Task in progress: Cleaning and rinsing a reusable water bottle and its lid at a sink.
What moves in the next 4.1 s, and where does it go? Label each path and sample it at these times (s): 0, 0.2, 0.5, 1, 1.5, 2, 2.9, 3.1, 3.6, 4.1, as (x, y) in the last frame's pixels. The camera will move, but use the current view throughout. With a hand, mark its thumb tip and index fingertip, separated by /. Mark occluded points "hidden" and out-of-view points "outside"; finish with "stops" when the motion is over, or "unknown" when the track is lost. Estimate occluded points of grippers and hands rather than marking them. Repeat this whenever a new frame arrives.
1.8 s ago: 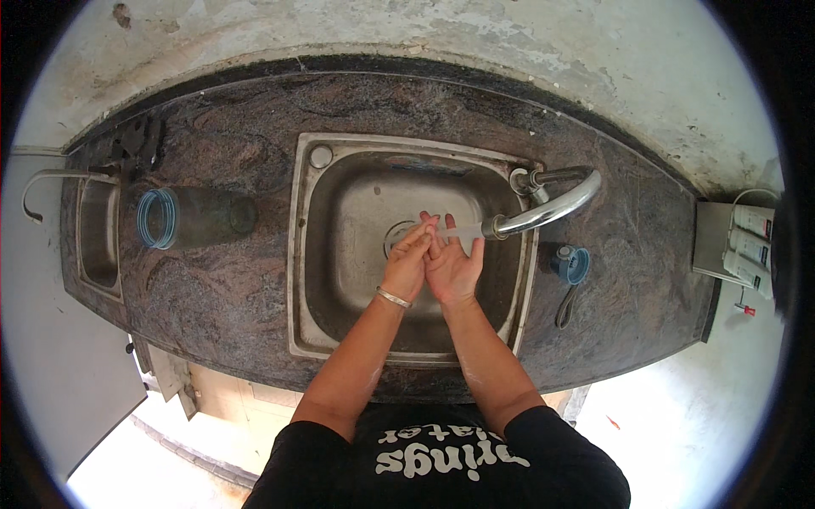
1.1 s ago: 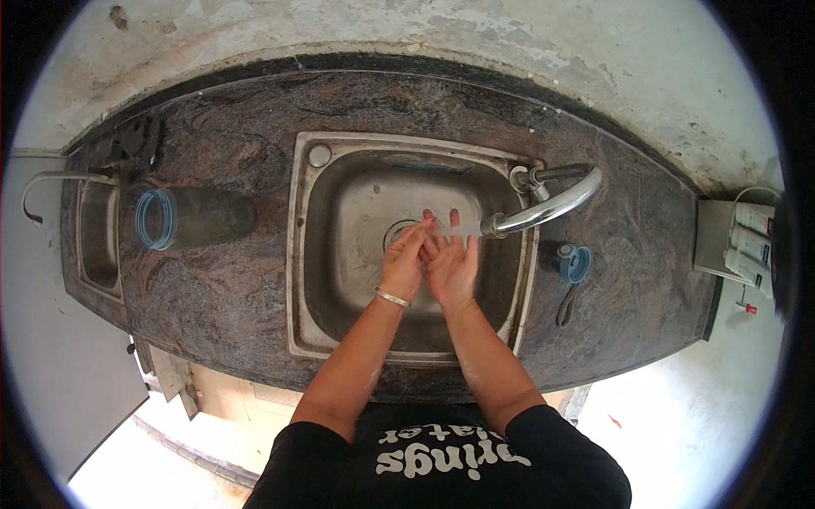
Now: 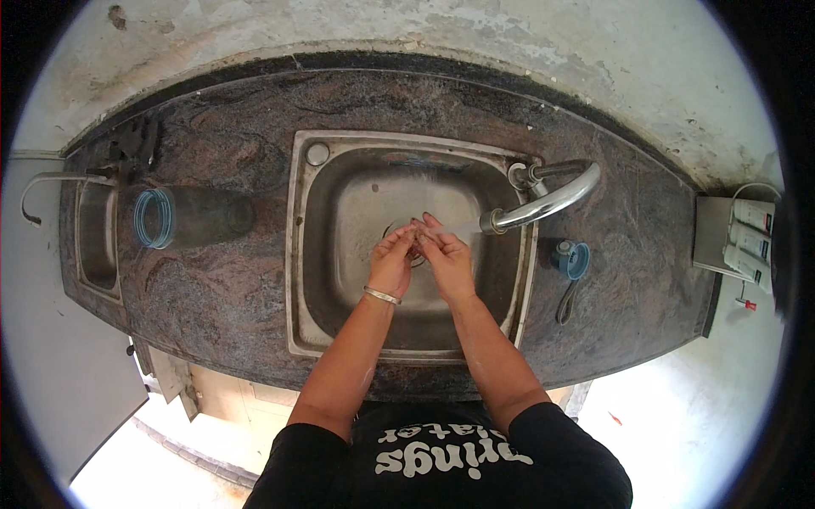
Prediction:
left hand: (408, 233)/(416, 228) (413, 234)/(423, 225) (408, 234)/(417, 224) (409, 238)/(416, 226) (400, 236)/(407, 225) (408, 237)/(414, 227) (412, 240)/(418, 233) (412, 243)/(418, 234) (413, 244)/(420, 239) (415, 242)/(421, 244)
right hand: (424, 241)/(418, 226) (421, 235)/(417, 230) (421, 230)/(414, 229) (418, 233)/(413, 228) (419, 235)/(413, 226) (426, 234)/(422, 224) (429, 245)/(428, 230) (430, 247)/(430, 227) (429, 253)/(434, 225) (429, 255)/(439, 224)

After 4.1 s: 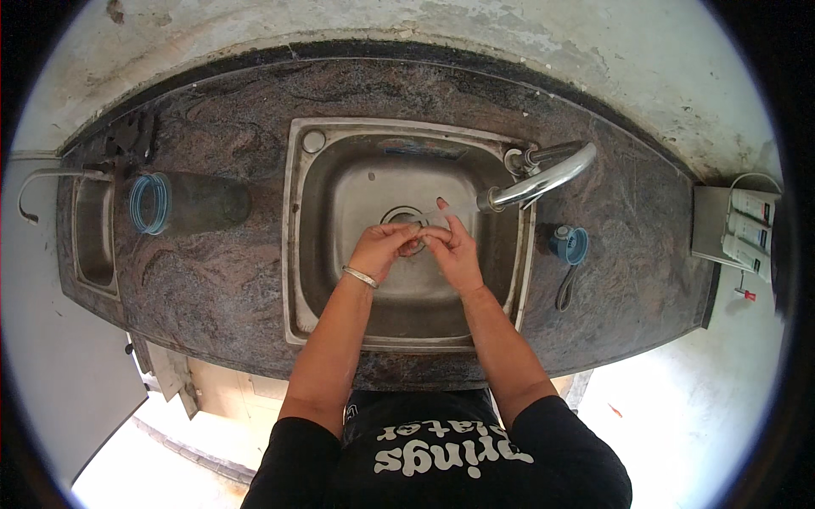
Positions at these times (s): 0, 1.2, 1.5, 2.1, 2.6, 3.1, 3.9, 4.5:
left hand: (412, 228)/(418, 230) (411, 236)/(417, 227) (405, 232)/(418, 226) (406, 239)/(415, 236) (408, 233)/(414, 229) (412, 232)/(421, 226) (420, 229)/(429, 221) (423, 226)/(432, 219)
right hand: (427, 241)/(436, 210) (441, 228)/(427, 231) (443, 227)/(426, 232) (440, 231)/(430, 234) (424, 234)/(414, 229) (425, 239)/(416, 230) (430, 241)/(425, 229) (433, 237)/(428, 225)

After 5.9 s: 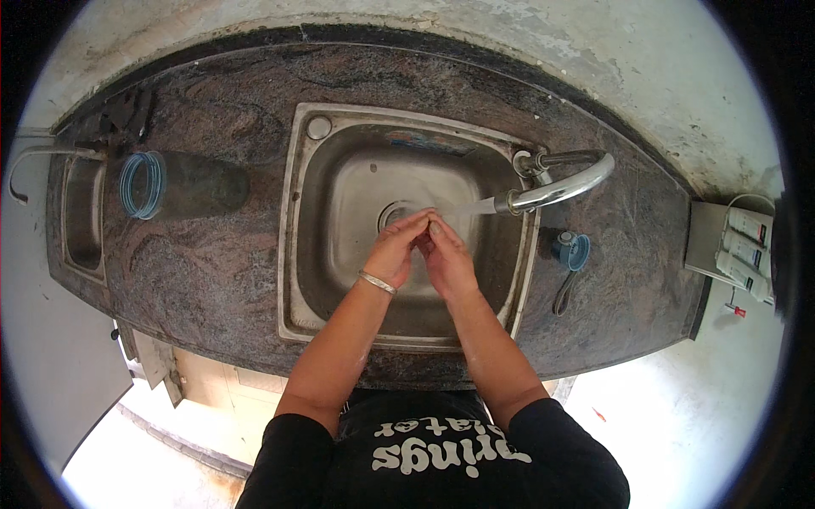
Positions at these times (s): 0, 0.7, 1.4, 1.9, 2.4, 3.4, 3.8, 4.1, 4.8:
right hand: (437, 228)/(427, 215) (436, 223)/(430, 221) (437, 220)/(430, 224) (439, 222)/(433, 224) (435, 224)/(429, 223) (437, 225)/(433, 226) (438, 224)/(432, 229) (434, 226)/(429, 225) (425, 227)/(421, 231)

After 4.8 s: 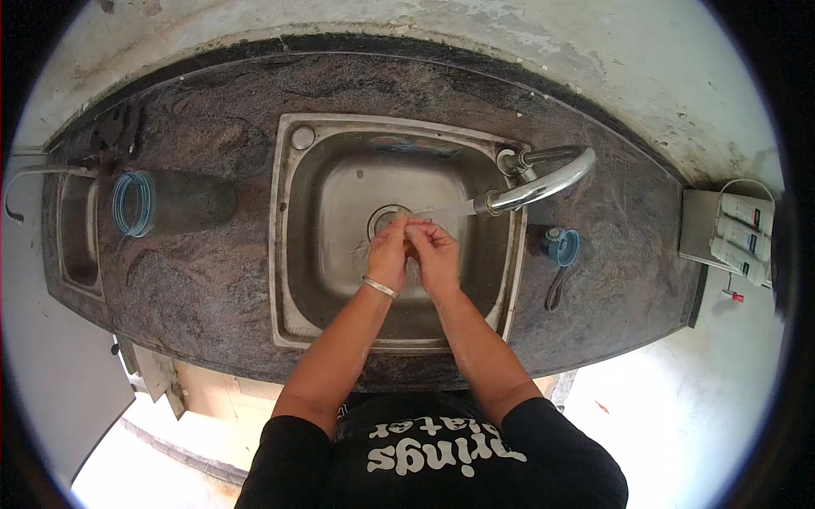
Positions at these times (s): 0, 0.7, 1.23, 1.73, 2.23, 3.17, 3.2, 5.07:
left hand: (407, 216)/(424, 222) (415, 251)/(410, 212) (414, 252)/(418, 218) (405, 202)/(397, 200) (422, 208)/(426, 215) (395, 197)/(396, 197) (393, 195)/(395, 198) (406, 188)/(400, 186)
right hand: (413, 230)/(409, 234) (404, 233)/(409, 211) (407, 214)/(405, 209) (411, 190)/(391, 197) (419, 207)/(416, 222) (398, 251)/(390, 224) (397, 251)/(389, 225) (355, 323)/(336, 301)

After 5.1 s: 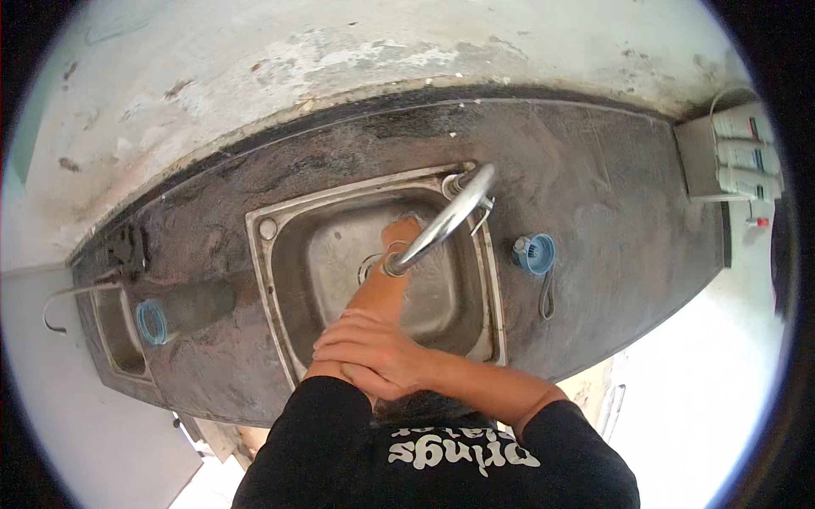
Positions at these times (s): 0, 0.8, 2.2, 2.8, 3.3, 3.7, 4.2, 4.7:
blue bottle lid with strap: (535, 253) (535, 253) (427, 248) (414, 259) (413, 275) (393, 271) (397, 301) (396, 297)
left hand: (420, 230)/(416, 228) (402, 238)/(413, 247) (407, 285)/(389, 240) (410, 283)/(388, 239) (427, 296)/(402, 256) (402, 284)/(394, 261) (407, 321)/(392, 276) (407, 313)/(389, 278)
right hand: (353, 358)/(336, 343) (403, 254)/(399, 252) (416, 274)/(444, 229) (427, 253)/(430, 255) (429, 279)/(416, 282) (412, 307)/(419, 275) (409, 308)/(408, 282) (426, 292)/(418, 283)

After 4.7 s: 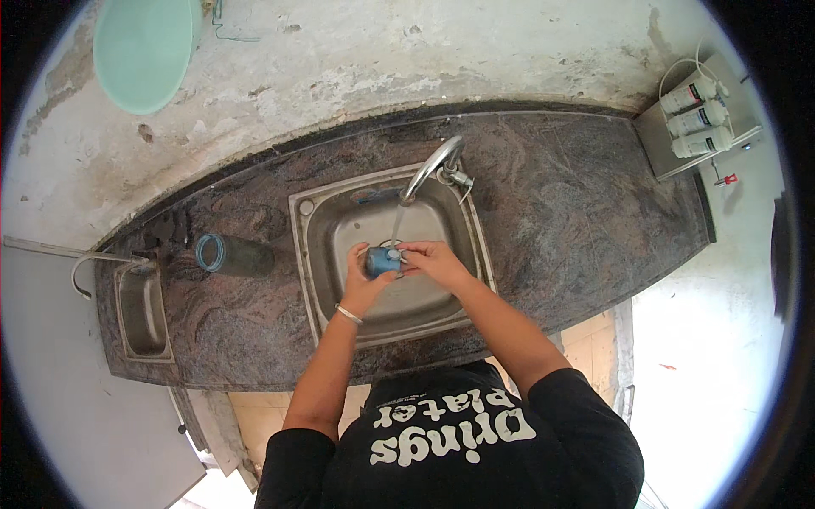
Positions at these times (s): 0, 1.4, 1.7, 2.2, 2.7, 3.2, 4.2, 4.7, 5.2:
blue bottle lid with strap: (383, 262) (396, 255) (398, 254) (402, 257) (400, 249) (409, 243) (401, 246) (390, 229) (397, 236)
left hand: (394, 273)/(376, 248) (399, 262)/(393, 246) (399, 262)/(403, 251) (404, 267)/(402, 247) (398, 261)/(398, 243) (399, 240)/(398, 234) (396, 251)/(395, 233) (387, 238)/(386, 218) (388, 238)/(394, 229)
right hand: (407, 253)/(400, 250) (408, 222)/(401, 226) (399, 237)/(400, 236) (400, 233)/(406, 228) (397, 228)/(401, 224) (413, 218)/(414, 205) (404, 256)/(403, 264) (395, 241)/(395, 242) (410, 211)/(412, 206)

